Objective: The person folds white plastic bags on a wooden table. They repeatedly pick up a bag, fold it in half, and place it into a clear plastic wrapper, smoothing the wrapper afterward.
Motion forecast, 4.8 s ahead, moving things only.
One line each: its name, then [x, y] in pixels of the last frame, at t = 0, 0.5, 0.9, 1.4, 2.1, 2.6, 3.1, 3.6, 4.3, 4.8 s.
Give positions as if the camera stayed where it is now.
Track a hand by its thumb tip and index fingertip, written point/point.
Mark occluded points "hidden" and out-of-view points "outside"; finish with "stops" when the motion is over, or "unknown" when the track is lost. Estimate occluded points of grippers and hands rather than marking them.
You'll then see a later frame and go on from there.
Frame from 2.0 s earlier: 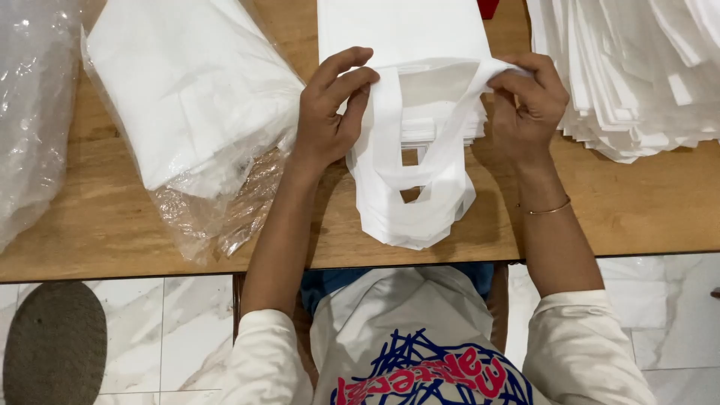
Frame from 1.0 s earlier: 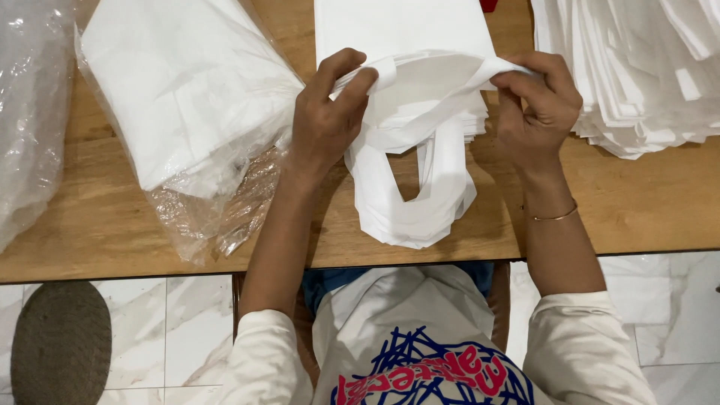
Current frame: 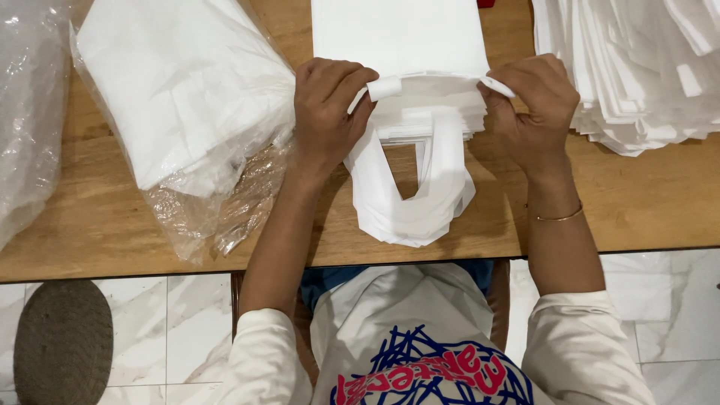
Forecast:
white handled bag: [399, 36] [391, 43] [412, 35] [382, 43] [384, 54] [366, 39] [426, 48] [394, 51] [368, 125] [369, 252]
clear plastic wrapper of white bags: [189, 113] [189, 113] [189, 113] [189, 113] [189, 113] [189, 113] [189, 113] [189, 113] [189, 113] [207, 113]
left hand: [363, 84]/[371, 76] [382, 84]/[392, 97] [441, 135]/[436, 102] [414, 107]/[437, 94] [413, 118]/[426, 122] [446, 60]/[455, 66] [428, 52]/[399, 41] [388, 33]/[400, 57] [272, 154]/[218, 95] [135, 121]/[143, 68]
right hand: [484, 76]/[487, 78] [468, 97]/[457, 81] [489, 74]/[502, 51] [469, 84]/[460, 69] [483, 74]/[500, 56] [448, 110]/[455, 77] [530, 72]/[530, 65] [450, 75]/[471, 43] [394, 113]/[405, 99] [405, 250]/[384, 201]

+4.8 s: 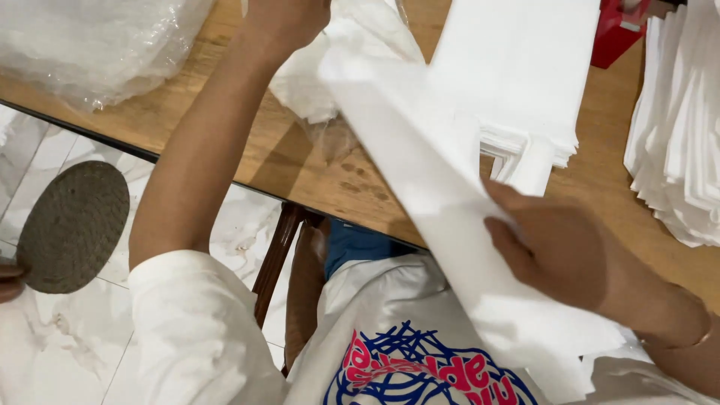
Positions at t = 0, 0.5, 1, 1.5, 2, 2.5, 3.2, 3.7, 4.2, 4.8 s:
white handled bag: [456, 214] [422, 148] [381, 132] [343, 74] [355, 85] [347, 56] [346, 57] [337, 49] [335, 34] [331, 30]
clear plastic wrapper of white bags: [343, 56] [340, 58] [337, 59] [331, 36] [343, 51] [342, 52] [340, 52] [336, 50] [336, 46] [332, 52]
right hand: [494, 220]/[485, 177] [460, 161]/[445, 129] [409, 170]/[381, 118] [332, 46]/[330, 8] [399, 45]/[400, 25] [414, 81]/[405, 65] [360, 144]/[339, 129] [356, 138]/[350, 116] [345, 107]/[329, 68] [314, 96]/[329, 51]

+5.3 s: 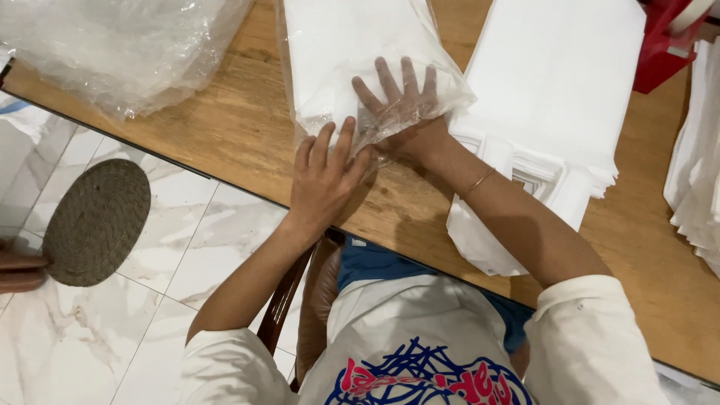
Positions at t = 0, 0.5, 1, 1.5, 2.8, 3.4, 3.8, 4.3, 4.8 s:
white handled bag: [362, 47] [349, 48] [347, 54] [356, 55] [368, 56] [368, 56] [362, 68] [357, 67] [348, 72]
clear plastic wrapper of white bags: [366, 70] [351, 70] [350, 74] [355, 74] [362, 80] [362, 80] [358, 88] [352, 87] [350, 93]
left hand: [368, 149]/[364, 143] [275, 101]/[283, 82] [382, 139]/[385, 128] [362, 126]/[368, 115] [515, 136]/[503, 112] [526, 162]/[524, 155] [410, 150]/[395, 133] [415, 126]/[421, 129] [402, 125]/[414, 106]
right hand: [349, 121]/[357, 75] [349, 140]/[339, 82] [346, 102]/[339, 83] [367, 119]/[376, 69] [594, 158]/[604, 149] [603, 152]/[610, 144] [447, 168]/[441, 156] [432, 130]/[431, 138] [464, 131]/[457, 141]

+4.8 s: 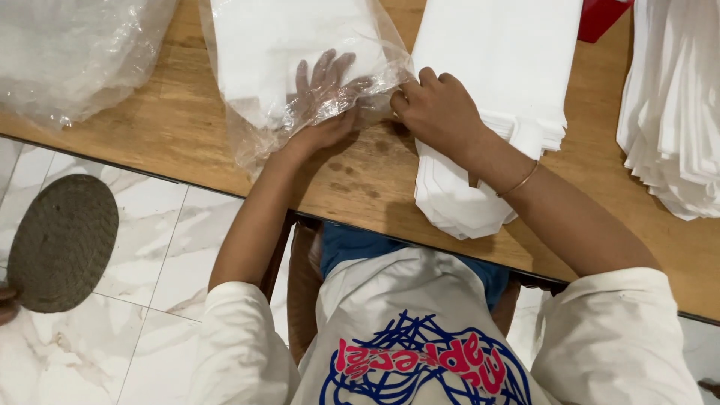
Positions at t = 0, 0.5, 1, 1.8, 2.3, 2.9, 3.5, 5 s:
white handled bag: [295, 47] [299, 30] stops
white handled bag: [497, 54] [497, 54] [497, 54] [502, 57] [513, 51] [529, 46] [538, 42] [592, 74]
clear plastic wrapper of white bags: [298, 70] [300, 72] [303, 54] stops
left hand: [358, 98]/[368, 77] [389, 149]/[387, 132] [434, 173]/[435, 148] [474, 112]/[458, 84] [457, 90]/[478, 71] [454, 77]/[473, 64] [467, 85]/[477, 81] [537, 141]/[566, 137]
right hand: [420, 96]/[414, 107] [418, 122]/[415, 115] [482, 125]/[483, 114] [558, 121]/[558, 111] [581, 107]/[585, 96] [626, 106]/[629, 89] [622, 112]/[612, 110] [599, 111]/[629, 104]

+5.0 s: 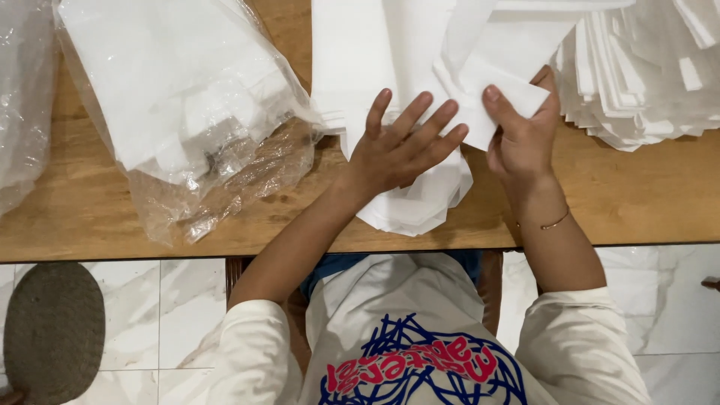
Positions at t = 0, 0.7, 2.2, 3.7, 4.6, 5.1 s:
white handled bag: [472, 51] [461, 63] [410, 52] [402, 52] [321, 227] [235, 135]
clear plastic wrapper of white bags: [180, 107] [180, 107] [180, 107] [180, 107] [188, 105] [164, 118]
left hand: [442, 132]/[462, 125] [447, 132]/[472, 135] [441, 59]/[433, 74] [305, 88]/[284, 9] [74, 101]/[123, 47] [161, 96]/[164, 55]
right hand: [488, 88]/[517, 73] [581, 48]/[607, 8] [506, 86]/[504, 84] [425, 32]/[450, 31] [373, 242]/[353, 207] [221, 123]/[206, 114]

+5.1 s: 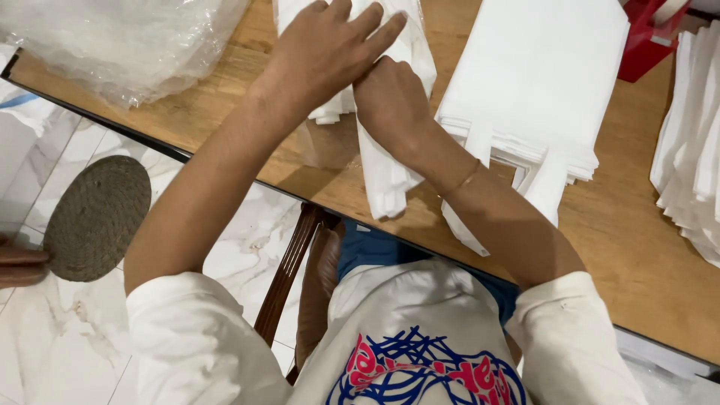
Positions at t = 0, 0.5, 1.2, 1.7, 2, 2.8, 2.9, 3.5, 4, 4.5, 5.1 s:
white handled bag: [382, 101] [379, 91] [364, 93] [360, 81] [356, 71] [359, 69] [358, 64] [355, 46] [351, 45] [354, 46] [377, 36]
clear plastic wrapper of white bags: [351, 62] [355, 57] [356, 58] [354, 57] [352, 53] [356, 62] [355, 60] [355, 59] [354, 64] [358, 65] [369, 62]
left hand: [363, 44]/[396, 13] [349, 81]/[392, 64] [366, 85]/[365, 63] [365, 108]/[378, 93] [350, 106]/[360, 101] [351, 107]/[372, 98] [348, 110]/[368, 102] [355, 112]/[366, 107] [370, 153]/[369, 118] [381, 155]/[384, 107] [558, 125]/[560, 93]
right hand: [383, 85]/[373, 75] [387, 57]/[402, 19] [335, 96]/[333, 63] [330, 100]/[316, 79] [341, 123]/[341, 105] [361, 159]/[343, 141] [361, 154]/[351, 139] [385, 132]/[391, 134] [384, 118]/[391, 116] [377, 106]/[388, 58] [613, 113]/[614, 104]

